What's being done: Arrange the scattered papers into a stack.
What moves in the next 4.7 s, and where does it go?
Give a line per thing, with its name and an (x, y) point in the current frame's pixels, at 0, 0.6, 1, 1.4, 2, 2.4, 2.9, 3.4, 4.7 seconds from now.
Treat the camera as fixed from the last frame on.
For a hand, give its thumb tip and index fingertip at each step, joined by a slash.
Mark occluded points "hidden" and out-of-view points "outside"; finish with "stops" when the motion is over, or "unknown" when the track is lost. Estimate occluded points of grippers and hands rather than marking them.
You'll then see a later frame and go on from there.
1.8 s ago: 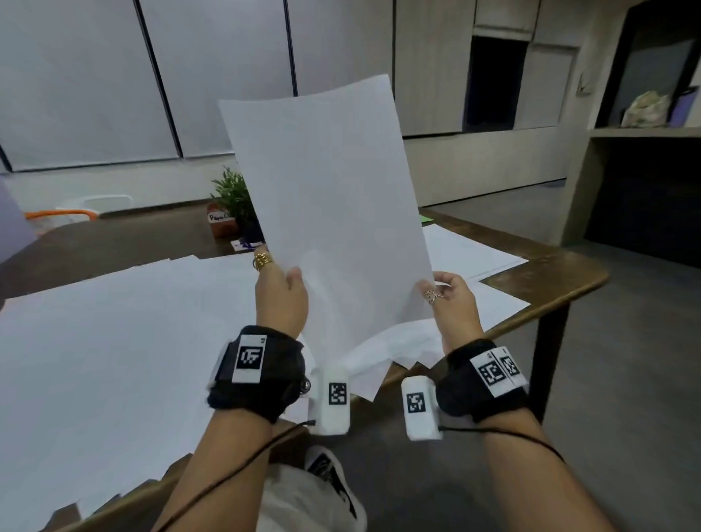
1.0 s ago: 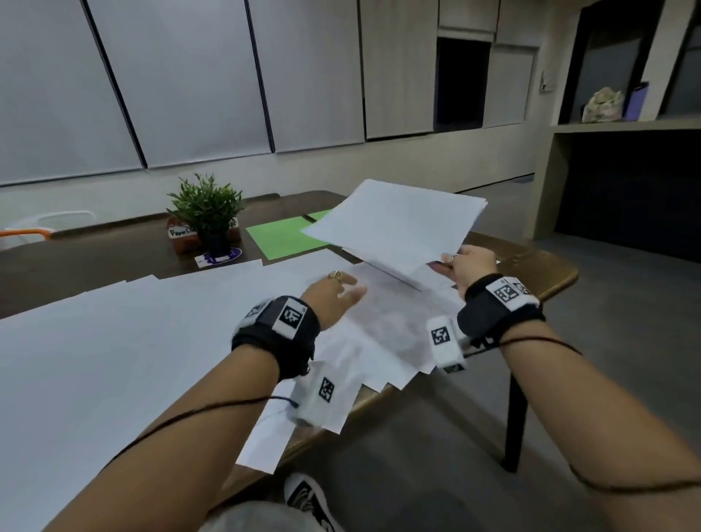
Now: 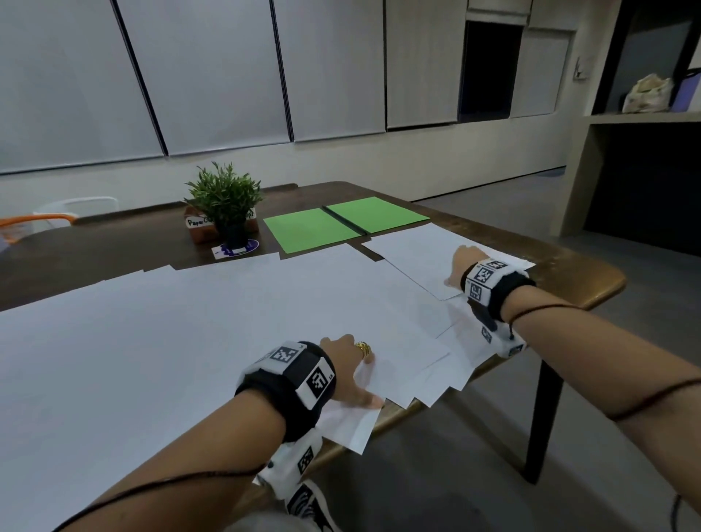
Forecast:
sheaf of white papers: (440, 253) (439, 280) stops
sheaf of white papers: hidden (326, 335) (302, 316) (330, 307) (328, 317) (316, 317) (294, 327) (274, 349) (267, 244)
left hand: (382, 405)/(368, 357) (267, 423)/(265, 343) (240, 429)/(211, 364) (238, 404)/(218, 371) (229, 400)/(218, 335) (189, 403)/(203, 334) (144, 304)/(140, 277) (231, 440)/(224, 392) (188, 346)/(184, 342)
right hand: (448, 284)/(460, 276) (383, 330)/(393, 323) (366, 311)/(355, 301) (389, 300)/(389, 283) (387, 322)/(375, 309) (369, 327)/(360, 307) (345, 334)/(338, 308) (301, 358)/(305, 384) (322, 221)/(322, 209)

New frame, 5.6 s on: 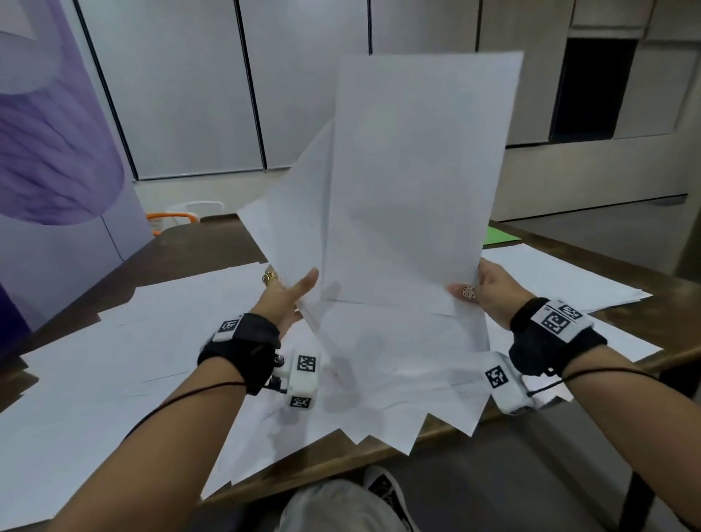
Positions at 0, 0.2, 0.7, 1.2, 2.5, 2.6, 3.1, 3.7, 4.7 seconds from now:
sheaf of white papers: (400, 208) (387, 236) (391, 198) (368, 240) (378, 271) (376, 267) (493, 223) (540, 270) (544, 270)
left hand: (320, 270)/(300, 259) (344, 262)/(305, 238) (326, 210)/(296, 185) (316, 249)/(266, 201) (334, 327)/(315, 301) (336, 320)/(318, 298) unknown
right hand: (448, 288)/(441, 264) (433, 285)/(428, 267) (441, 224)/(451, 207) (415, 227)/(423, 215) (442, 312)/(442, 283) (440, 330)/(438, 307) (553, 244)/(549, 240) (607, 276)/(596, 275) (464, 352)/(472, 318)

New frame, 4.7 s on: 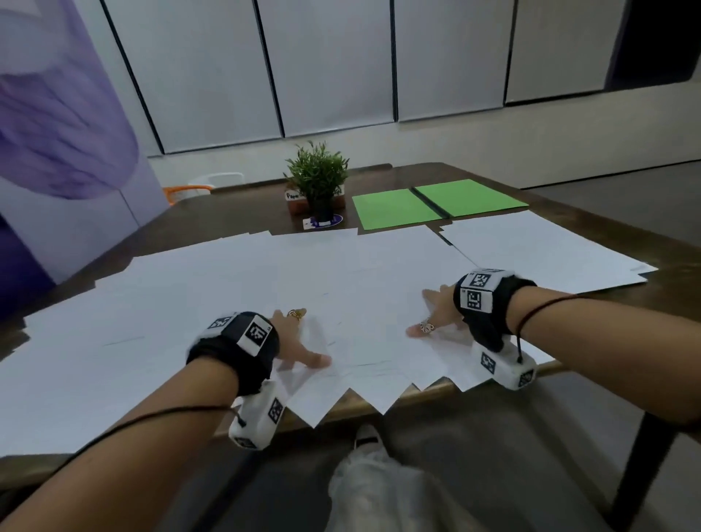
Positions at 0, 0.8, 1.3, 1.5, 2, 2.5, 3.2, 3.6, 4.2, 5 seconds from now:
sheaf of white papers: hidden hidden hidden (290, 289) (229, 305) (261, 309) (264, 319) (260, 322) (253, 323) (262, 320)
left hand: (329, 364)/(299, 317) (337, 314)/(300, 299) (352, 293)/(345, 268) (245, 316)/(227, 287) (136, 334)/(105, 349) (118, 338)/(106, 341) (144, 331)/(114, 339) (150, 340)/(89, 319) (167, 320)/(152, 344) (200, 312)/(173, 319)
right hand: (409, 327)/(433, 292) (367, 320)/(397, 294) (354, 302)/(370, 287) (339, 268)/(356, 279) (300, 272)/(313, 265) (359, 284)/(353, 276) (330, 275)/(339, 278) (325, 283)/(335, 285) (326, 293)/(327, 283) (327, 302)/(317, 285)

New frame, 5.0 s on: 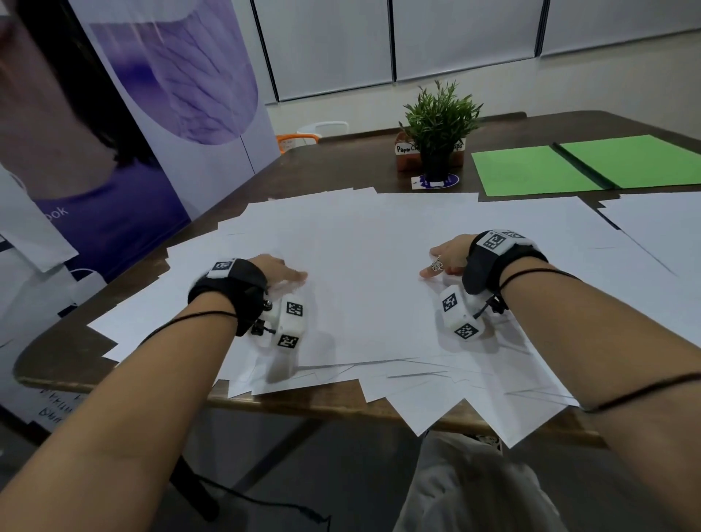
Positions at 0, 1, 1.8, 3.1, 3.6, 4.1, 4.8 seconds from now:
sheaf of white papers: (361, 287) (355, 186) (361, 93) (477, 187) (512, 169) outside outside
left hand: (303, 271)/(279, 273) (314, 244)/(302, 228) (303, 185)/(294, 179) (388, 196)/(375, 178) (431, 207)/(415, 182) outside/(680, 226) outside/(662, 246)
right hand: (436, 279)/(425, 257) (398, 221)/(419, 203) (426, 136)/(437, 124) (556, 197)/(565, 151) (623, 214)/(617, 176) outside outside

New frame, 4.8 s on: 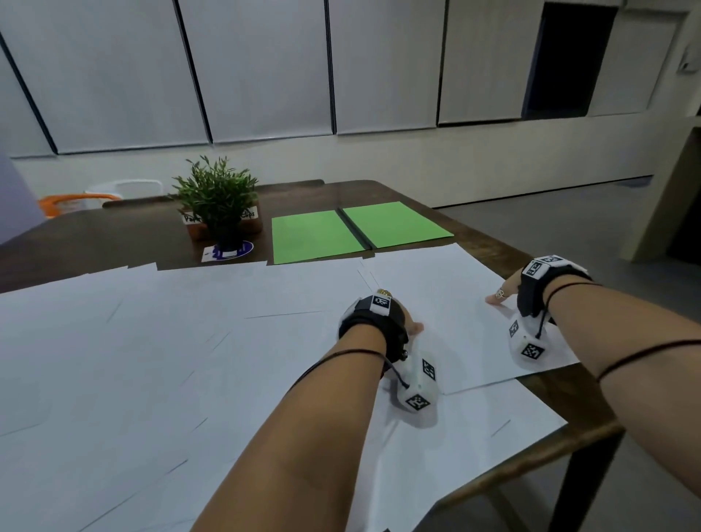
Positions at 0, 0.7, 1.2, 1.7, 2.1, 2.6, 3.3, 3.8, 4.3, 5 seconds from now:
thick stack of white papers: hidden (453, 314) (455, 313) (456, 312) (455, 305) (411, 194) (268, 238) (272, 240) (213, 212) (270, 282)
left hand: (421, 320)/(387, 304) (420, 322)/(385, 300) (420, 325)/(375, 292) (420, 326)/(374, 292) (419, 323)/(373, 287) (371, 217)/(331, 235) (180, 196)/(162, 200) (199, 268)/(151, 215) (146, 275)/(82, 209) (148, 332)/(132, 302)
right hand: (490, 297)/(523, 290) (479, 300)/(514, 290) (480, 286)/(518, 284) (478, 287)/(512, 287) (496, 278)/(502, 270) (472, 180)/(479, 163) (329, 196)/(340, 174) (343, 223)/(350, 200) (306, 229)/(301, 183) (348, 304)/(353, 278)

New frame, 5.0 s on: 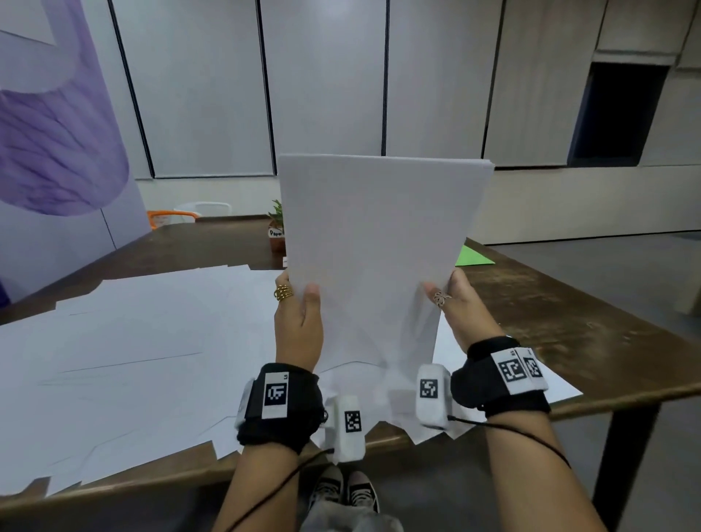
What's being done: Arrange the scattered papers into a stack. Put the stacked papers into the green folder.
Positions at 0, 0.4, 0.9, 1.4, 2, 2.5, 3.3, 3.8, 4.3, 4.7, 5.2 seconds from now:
thick stack of white papers: (378, 263) (382, 231) (372, 259) (424, 250) (521, 286) (512, 315) stops
bunch of loose white sheets: hidden hidden hidden hidden hidden (349, 350) (324, 375) (313, 383) (303, 383) (303, 381) (296, 377)
left hand: (309, 283)/(299, 267) (302, 264)/(291, 249) (320, 337)/(306, 321) (374, 282)/(370, 282) (502, 308)/(484, 303) (490, 303)/(466, 323) (274, 443)/(282, 375) (284, 471)/(276, 387) (265, 457)/(260, 403) (210, 438)/(252, 397) (233, 426)/(235, 425)
right hand: (424, 284)/(428, 268) (440, 258)/(445, 255) (431, 350)/(433, 332) (501, 290)/(494, 288) (594, 301)/(588, 301) (551, 309)/(563, 311) (353, 375)/(391, 351) (332, 436)/(354, 388) (324, 459)/(343, 386) (328, 444)/(337, 392) (357, 414)/(347, 416)

